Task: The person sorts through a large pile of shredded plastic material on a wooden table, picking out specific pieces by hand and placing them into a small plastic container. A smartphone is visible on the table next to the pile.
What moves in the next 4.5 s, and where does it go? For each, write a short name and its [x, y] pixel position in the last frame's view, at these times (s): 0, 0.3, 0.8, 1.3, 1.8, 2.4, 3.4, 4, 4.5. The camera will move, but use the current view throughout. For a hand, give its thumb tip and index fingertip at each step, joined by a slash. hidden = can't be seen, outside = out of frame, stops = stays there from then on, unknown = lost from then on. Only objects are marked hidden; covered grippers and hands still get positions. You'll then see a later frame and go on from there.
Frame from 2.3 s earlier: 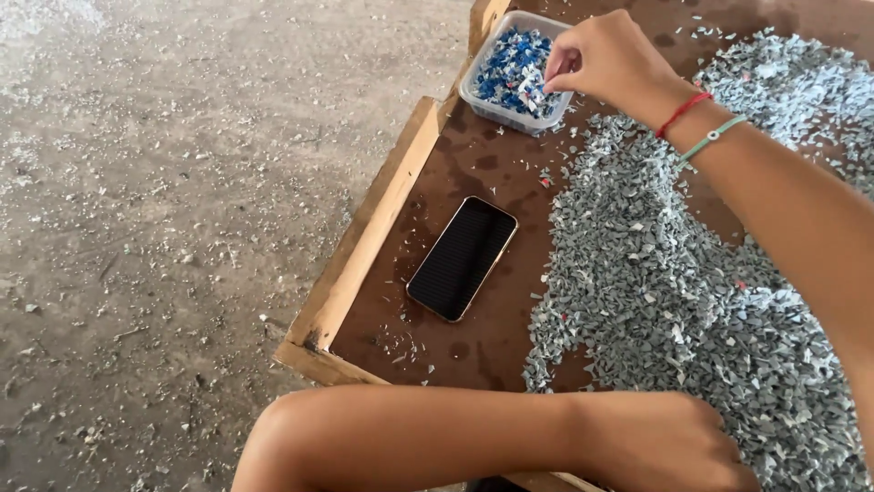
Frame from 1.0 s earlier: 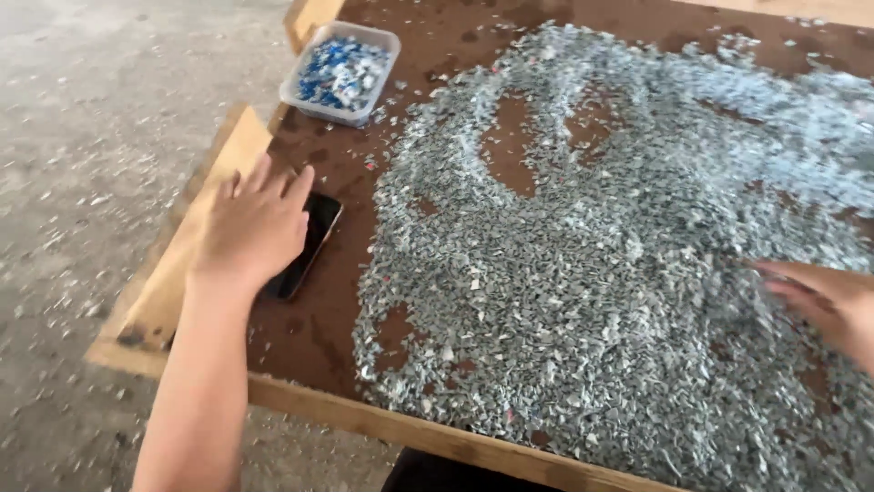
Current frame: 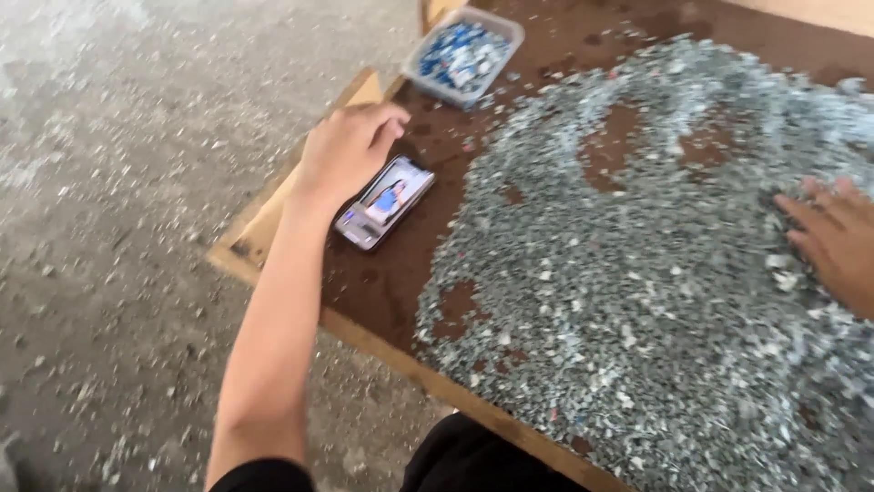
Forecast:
large pile of grey shredded plastic: [683, 260] [683, 260] [735, 297] [740, 294] [755, 309] [778, 306] stops
left hand: [393, 123]/[408, 123] [500, 183]/[505, 157] [753, 238]/[747, 192] [860, 472]/outside [736, 184]/[736, 160] [799, 284]/[802, 285] [795, 252]/[808, 250] outside [847, 278]/[856, 287]
right hand: [793, 235]/[784, 199] outside unknown

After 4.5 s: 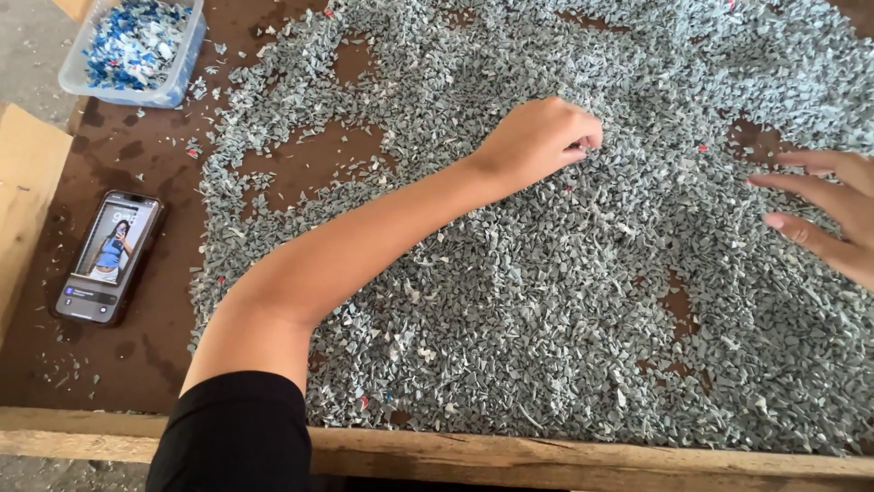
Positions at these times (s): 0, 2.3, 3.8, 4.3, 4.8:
left hand: [587, 149]/[594, 155] [82, 6]/outside [292, 81]/[295, 79] [107, 24]/[114, 17] [391, 222]/[402, 238]
right hand: [765, 216]/[751, 168] [658, 164]/[655, 155] [578, 224]/[562, 202] [605, 204]/[595, 196] [634, 221]/[634, 209]

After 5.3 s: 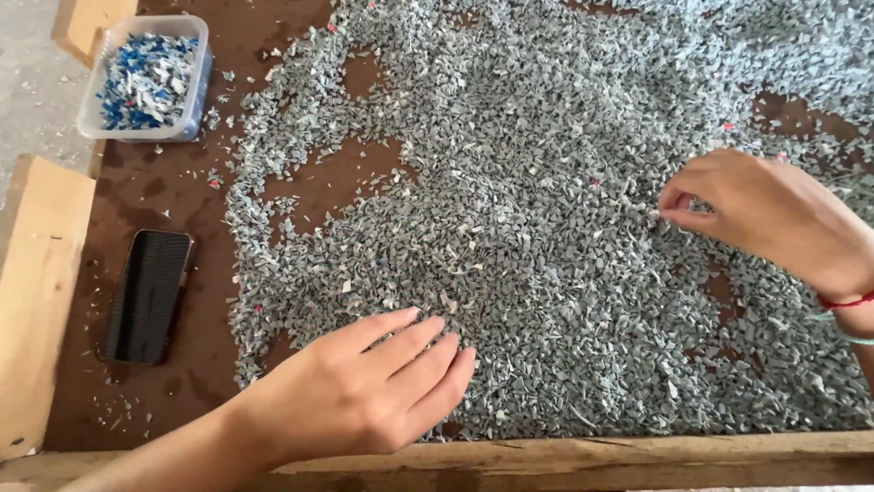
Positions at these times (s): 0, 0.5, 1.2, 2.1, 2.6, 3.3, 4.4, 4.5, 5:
small bunch of grey, white and blue plastic flakes: hidden hidden hidden hidden hidden hidden [614, 219] [603, 234] [437, 304]
left hand: [447, 383]/[463, 364] [438, 352]/[451, 357] [425, 337]/[452, 348] [426, 336]/[450, 341] [630, 216]/[630, 234] [629, 184]/[639, 197] [611, 177]/[655, 200] [603, 183]/[649, 204] [430, 250]/[491, 247]
right hand: [665, 224]/[667, 214] [659, 219]/[651, 208] [656, 215]/[648, 204] [655, 222]/[657, 209] [709, 167]/[705, 168] [689, 168]/[673, 143] [646, 223]/[630, 210] [643, 240]/[611, 217] [635, 208]/[624, 187]

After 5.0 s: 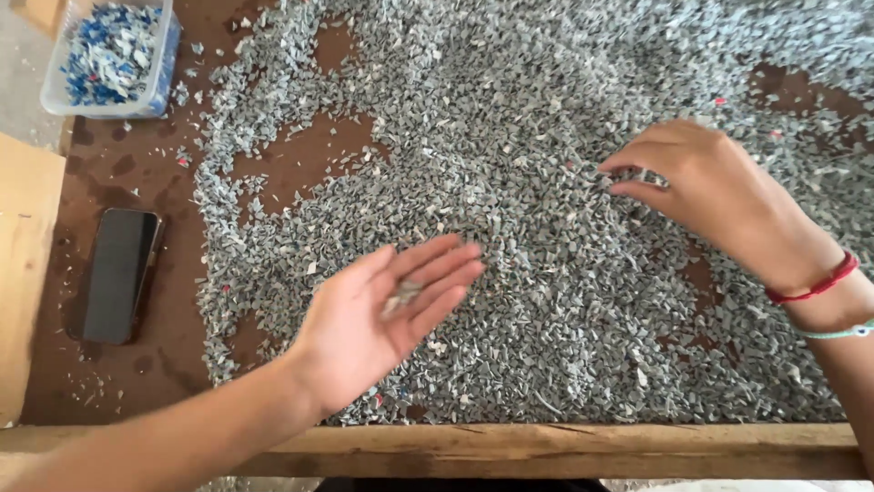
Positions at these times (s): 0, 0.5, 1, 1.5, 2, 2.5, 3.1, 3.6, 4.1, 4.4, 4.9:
small bunch of grey, white and blue plastic flakes: [402, 297] [394, 313] [402, 324] [409, 335] [407, 330] [420, 337] [412, 337] stops
left hand: [395, 241]/[460, 238] [385, 262]/[449, 261] [427, 298]/[473, 325] [414, 287]/[470, 298] [411, 284]/[466, 293] [428, 287]/[486, 304] [417, 295]/[475, 309] [417, 289]/[472, 306] stops
right hand: [613, 199]/[603, 176] [633, 159]/[626, 145] [421, 355]/[394, 349] [656, 227]/[646, 196] [665, 205]/[661, 189] [528, 266]/[521, 248] [644, 204]/[629, 180] [653, 207]/[646, 196] [647, 213]/[644, 200] [640, 215]/[639, 207] [585, 235]/[603, 243]

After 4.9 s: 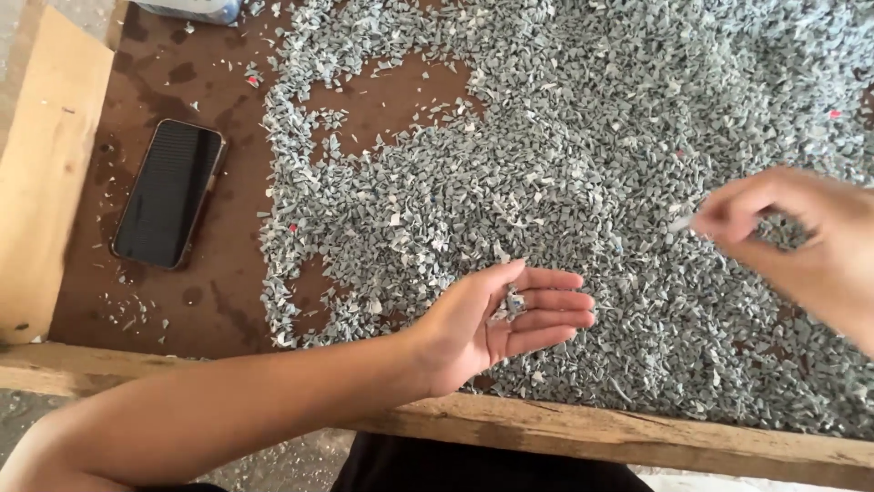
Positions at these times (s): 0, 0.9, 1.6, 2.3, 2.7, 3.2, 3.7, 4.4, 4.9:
small bunch of grey, white and blue plastic flakes: [511, 303] [516, 298] [507, 288] [411, 153] [402, 146] [376, 230] [395, 305] [361, 302] [387, 305]
left hand: [523, 258]/[580, 288] [521, 259]/[578, 285] [513, 252]/[567, 271] [402, 116]/[464, 105] [387, 108]/[447, 97] [353, 189]/[420, 148] [372, 266]/[427, 234] [328, 275]/[368, 227] [352, 272]/[402, 231]
right hand: [711, 231]/[736, 241] [705, 252]/[697, 241] [763, 234]/[772, 219] [775, 232]/[794, 214] [630, 317]/[620, 299] [514, 335]/[513, 311] [449, 341]/[435, 310] [486, 335]/[476, 321] [441, 326]/[427, 302]

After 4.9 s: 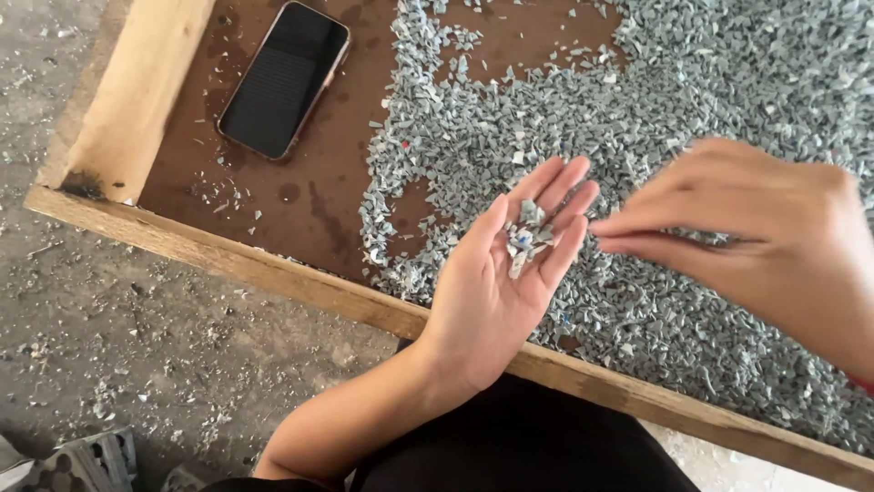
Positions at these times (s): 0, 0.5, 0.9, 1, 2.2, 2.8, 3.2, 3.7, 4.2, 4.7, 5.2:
small bunch of grey, white and blue plastic flakes: [527, 236] [498, 227] [502, 228] [503, 228] [424, 202] [411, 210] [416, 211] [421, 217] [425, 217] [423, 216] [445, 215]
left hand: [502, 194]/[561, 162] [465, 194]/[516, 150] [473, 193]/[523, 148] [472, 193]/[524, 148] [390, 168]/[432, 119] [370, 178]/[415, 122] [376, 176]/[428, 125] [381, 180]/[435, 130] [383, 181]/[443, 134] [383, 183]/[440, 134] [415, 181]/[469, 142]
right hand: [608, 264]/[596, 237] [639, 244]/[635, 213] [624, 240]/[629, 222] [636, 233]/[634, 218] [579, 221]/[566, 200] [566, 208]/[559, 186] [586, 199]/[570, 172] [575, 218]/[555, 184] [573, 213]/[528, 203] [561, 204]/[553, 181] [467, 216]/[452, 198]

